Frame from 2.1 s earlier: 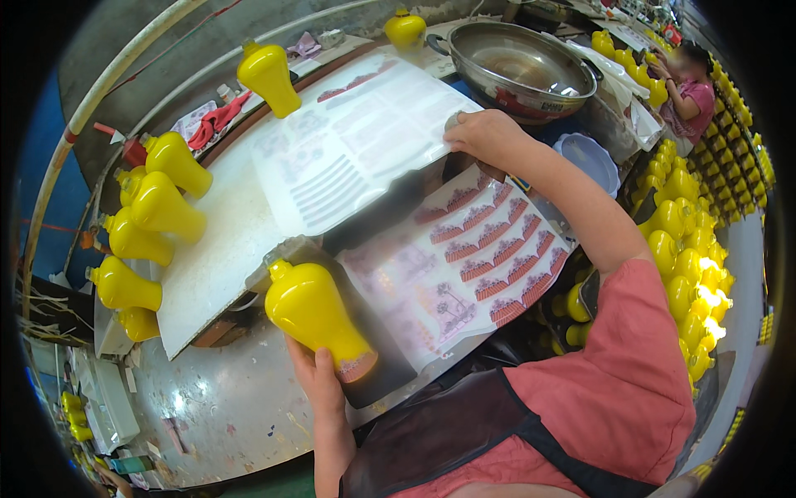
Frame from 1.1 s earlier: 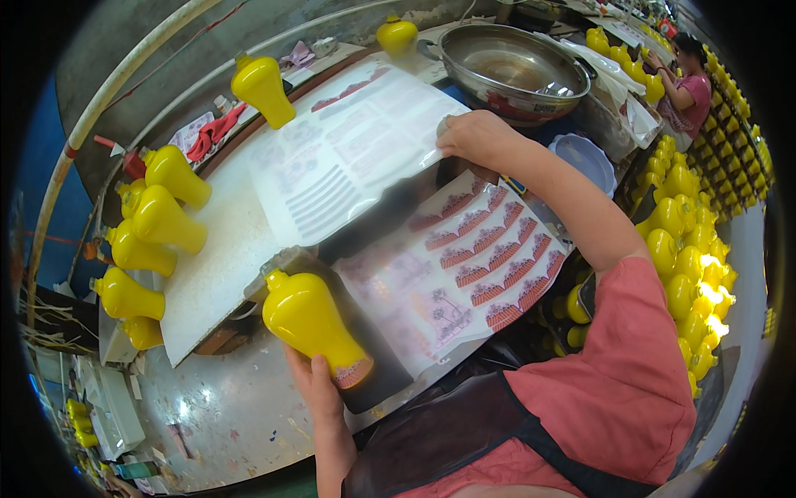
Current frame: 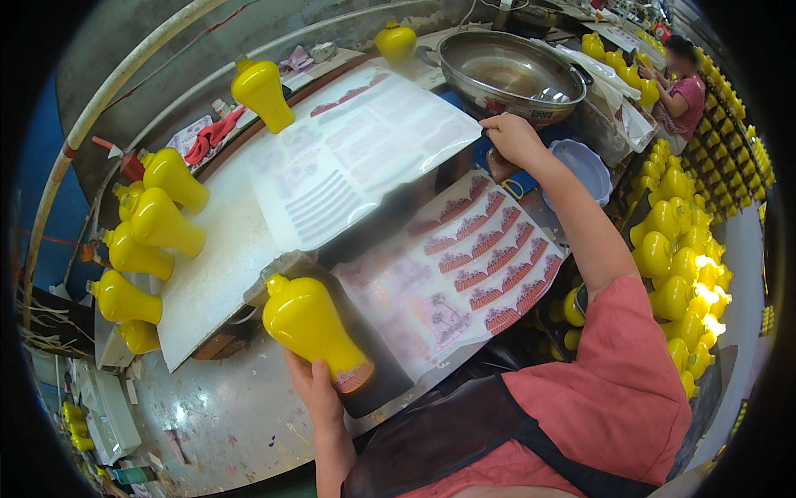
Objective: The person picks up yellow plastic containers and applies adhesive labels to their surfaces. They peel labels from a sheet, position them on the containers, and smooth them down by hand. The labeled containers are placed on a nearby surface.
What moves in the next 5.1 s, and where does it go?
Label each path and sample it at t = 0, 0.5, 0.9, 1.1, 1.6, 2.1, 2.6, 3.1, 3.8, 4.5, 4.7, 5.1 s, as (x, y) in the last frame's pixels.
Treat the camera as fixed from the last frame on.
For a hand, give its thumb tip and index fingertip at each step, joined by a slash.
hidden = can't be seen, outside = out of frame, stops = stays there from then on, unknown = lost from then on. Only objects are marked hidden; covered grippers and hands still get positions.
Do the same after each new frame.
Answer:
translucent white cover sheet: (354, 154) (354, 154) (353, 154) (353, 153) (354, 153) (355, 153) (354, 153) (354, 153) (350, 157) (321, 151) stops
sheet of pink rectangular decals: (362, 151) (361, 150) (361, 150) (361, 150) (361, 150) (362, 149) (361, 149) (362, 149) (359, 153) (349, 121) stops
brown flat scraper: (500, 164) (496, 167) (495, 166) (495, 163) (494, 148) (494, 162) (496, 166) (501, 163) (479, 171) hidden hidden hidden
left hand: (315, 357)/(291, 330) (315, 356)/(291, 330) (316, 356)/(290, 329) (316, 356)/(291, 329) (316, 357)/(291, 329) (316, 357)/(291, 330) (319, 358)/(290, 330) (316, 356)/(292, 329) (280, 327)/(230, 297) (393, 120)/(385, 125) (373, 117)/(373, 129) (368, 120)/(371, 133)
right hand: (491, 129)/(482, 122) (491, 126)/(480, 120) (485, 127)/(481, 127) (486, 124)/(478, 121) (478, 123)/(476, 121) (468, 137)/(466, 125) (468, 145)/(466, 139) (470, 142)/(469, 138) (456, 128)/(458, 141) (415, 138)/(415, 142) (407, 150)/(408, 152) (409, 150)/(410, 153)

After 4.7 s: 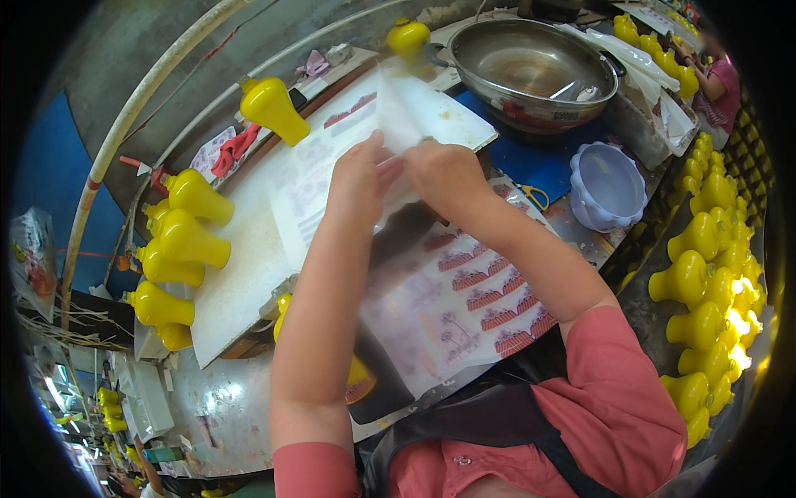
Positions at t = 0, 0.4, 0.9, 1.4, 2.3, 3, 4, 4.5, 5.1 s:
sheet of pink rectangular decals: (354, 134) (355, 134) (355, 133) (356, 131) (434, 122) (428, 110) (414, 99) stops
brown flat scraper: hidden hidden hidden hidden (493, 173) (450, 198) (451, 161) (447, 156) (444, 164)
left hand: (378, 130)/(383, 140) (375, 132)/(382, 143) (377, 129)/(383, 142) (382, 132)/(386, 138) (373, 135)/(382, 142) (388, 128)/(397, 129) (413, 137)/(409, 130) (413, 132)/(410, 129) (395, 129)/(398, 134)
right hand: (416, 164)/(417, 165) (417, 164)/(419, 167) (418, 167)/(421, 168) (415, 166)/(418, 165) (489, 117)/(490, 119) (413, 146)/(414, 147) (406, 113)/(416, 138) (399, 102)/(413, 133) (407, 125)/(410, 135)

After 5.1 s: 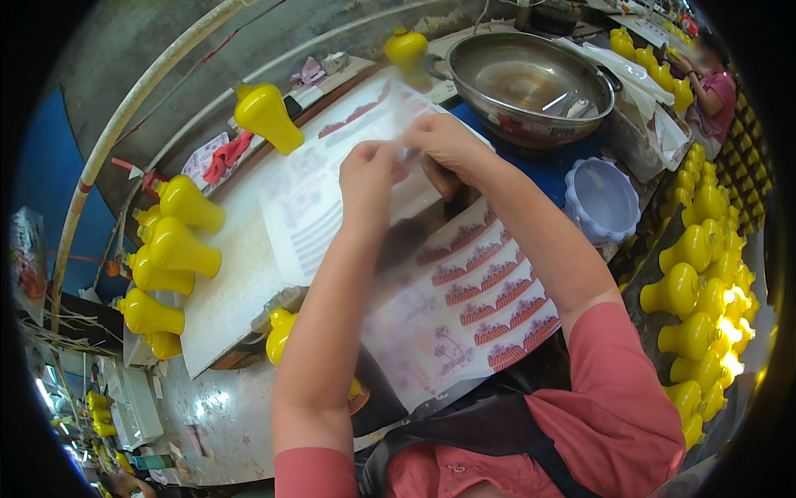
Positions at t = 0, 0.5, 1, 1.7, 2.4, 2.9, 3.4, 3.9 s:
translucent white cover sheet: (337, 169) (351, 169) (344, 171) (335, 169) (326, 221) stops
sheet of pink rectangular decals: (408, 110) (431, 138) (416, 140) (420, 145) (420, 159) stops
translucent decal with red lettering: hidden hidden hidden (443, 169) (442, 195) (350, 351) (324, 420) (339, 410)
brown flat scraper: (440, 178) (492, 179) (484, 202) (470, 239) (493, 261) (446, 432) (401, 445) (401, 430)
left hand: (391, 142)/(395, 147) (330, 163)/(335, 168) (313, 193)/(313, 193) (360, 195)/(376, 181) (397, 269)/(391, 249) (355, 366)/(342, 369) (315, 417)/(303, 399) (308, 354)/(283, 324)
right hand: (403, 138)/(406, 149) (481, 123)/(487, 126) (461, 152)/(451, 141) (452, 192)/(442, 179) (453, 206)/(447, 202) (388, 384)/(352, 341) (341, 413)/(336, 410) (345, 398)/(341, 397)

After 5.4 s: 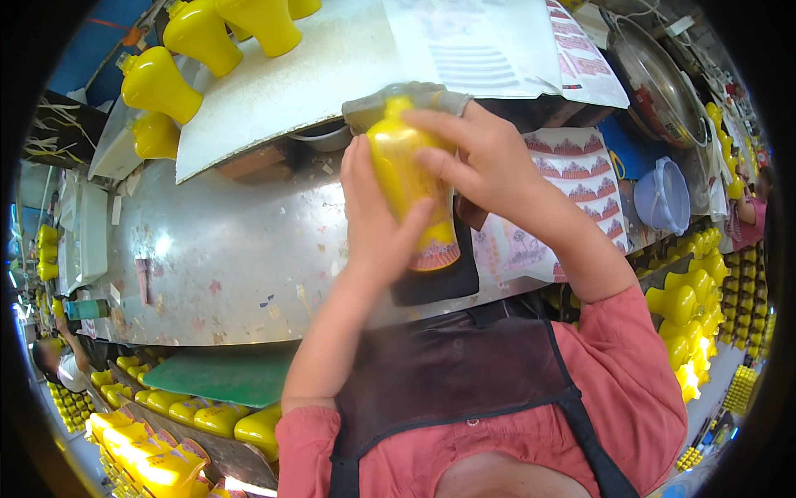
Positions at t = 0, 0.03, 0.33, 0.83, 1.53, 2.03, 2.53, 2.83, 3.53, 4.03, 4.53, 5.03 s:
yellow vase-shaped bottle with patterned base: (410, 182) (411, 182) (416, 181) (415, 180) (417, 180) (419, 181) (419, 179) (421, 176) (418, 173) (425, 170) (424, 170) (419, 177)
brown flat scraper: (471, 212) (475, 213) (495, 256) (477, 266) (470, 261) (480, 253) (471, 249) (478, 243) (479, 220) (481, 221) (488, 219) (499, 226)
left hand: (429, 204)/(352, 139) (430, 203)/(356, 137) (391, 213)/(353, 156) (409, 213)/(352, 154) (410, 207)/(348, 154) (389, 200)/(339, 151) (418, 204)/(350, 148) (419, 207)/(349, 148) (429, 207)/(362, 142) (428, 207)/(404, 144) (427, 209)/(391, 143) (423, 207)/(366, 141)
right hand: (430, 148)/(418, 120) (431, 147)/(420, 118) (448, 193)/(450, 141) (435, 215)/(449, 141) (433, 197)/(445, 138) (440, 186)/(441, 141) (424, 193)/(442, 127) (434, 184)/(446, 114) (425, 169)/(405, 129) (432, 176)/(411, 134) (430, 173)/(403, 136) (448, 162)/(447, 120)

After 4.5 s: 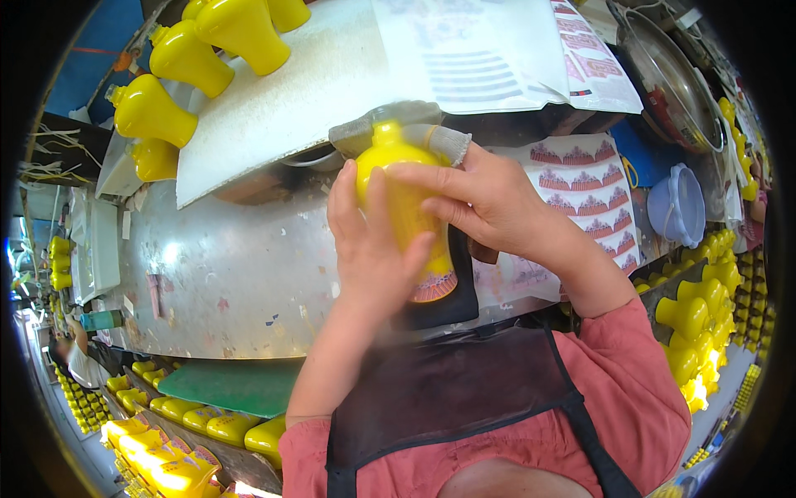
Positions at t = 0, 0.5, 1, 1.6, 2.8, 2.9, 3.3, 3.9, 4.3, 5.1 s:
translucent decal with red lettering: (408, 205) (407, 197) (409, 195) (407, 191) (404, 187) stops
brown flat scraper: (484, 250) (500, 251) (499, 279) (498, 274) (473, 277) (479, 277) (474, 277) (476, 278) (473, 281) (436, 235)
left hand: (425, 233)/(381, 170) (419, 233)/(355, 169) (393, 239)/(343, 191) (396, 233)/(344, 186) (401, 236)/(348, 188) (396, 233)/(351, 186) (394, 232)/(370, 189) (407, 226)/(340, 185) (412, 225)/(343, 183) (391, 228)/(345, 182)
right hand: (423, 200)/(391, 165) (444, 185)/(444, 137) (441, 238)/(447, 156) (446, 216)/(444, 160) (431, 228)/(425, 185) (431, 230)/(425, 182) (430, 225)/(416, 190) (428, 226)/(416, 195) (423, 233)/(418, 193) (440, 230)/(443, 209)

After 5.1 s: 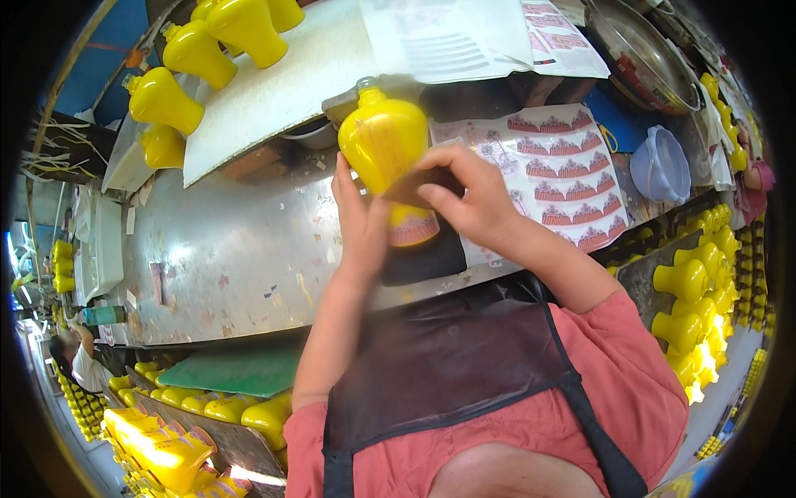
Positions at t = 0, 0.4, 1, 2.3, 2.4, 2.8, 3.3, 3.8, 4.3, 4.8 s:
brown flat scraper: (419, 187) (431, 94) hidden hidden hidden hidden hidden hidden hidden hidden
left hand: (380, 191)/(337, 154) (377, 136)/(352, 108) (354, 131)/(361, 110) (367, 134)/(357, 133) (366, 132)/(356, 134) (364, 125)/(351, 122) (361, 124)/(357, 118) (363, 138)/(361, 118) (361, 125)/(363, 115) (362, 125)/(362, 113)
right hand: (422, 183)/(423, 162) (431, 94)/(422, 76) (405, 153)/(388, 104) (403, 165)/(379, 111) stops

